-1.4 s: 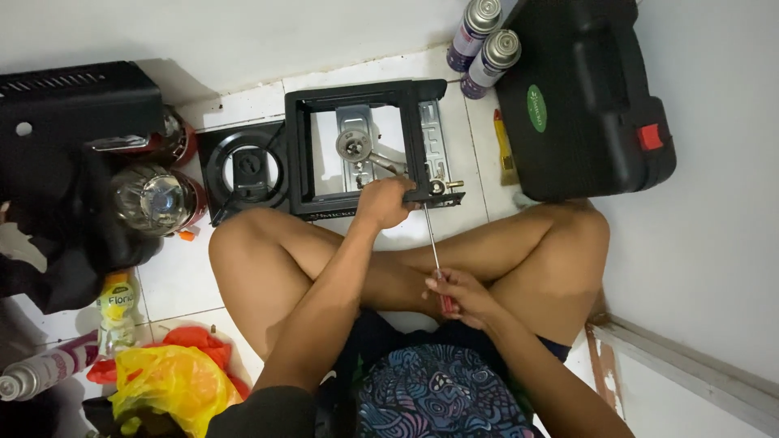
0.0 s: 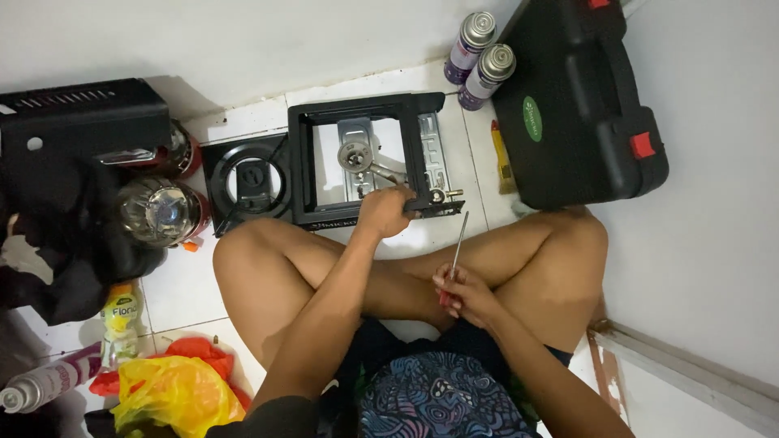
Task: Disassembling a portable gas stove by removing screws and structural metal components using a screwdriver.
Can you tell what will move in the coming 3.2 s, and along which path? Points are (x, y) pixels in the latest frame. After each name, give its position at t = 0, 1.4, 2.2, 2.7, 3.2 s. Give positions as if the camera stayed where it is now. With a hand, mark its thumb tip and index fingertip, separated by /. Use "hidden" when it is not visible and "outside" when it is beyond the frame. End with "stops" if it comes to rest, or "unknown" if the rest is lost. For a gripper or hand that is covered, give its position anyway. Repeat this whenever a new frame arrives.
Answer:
red-handled screwdriver: (454, 265) (447, 196) (511, 215) (503, 213) (499, 214)
left hand: (411, 215)/(411, 204) (409, 209)/(409, 196) (412, 202)/(403, 186) (413, 233)/(415, 232) (415, 234)/(418, 229)
right hand: (435, 279)/(438, 279) (433, 213)/(429, 209) (485, 237)/(485, 230) stops

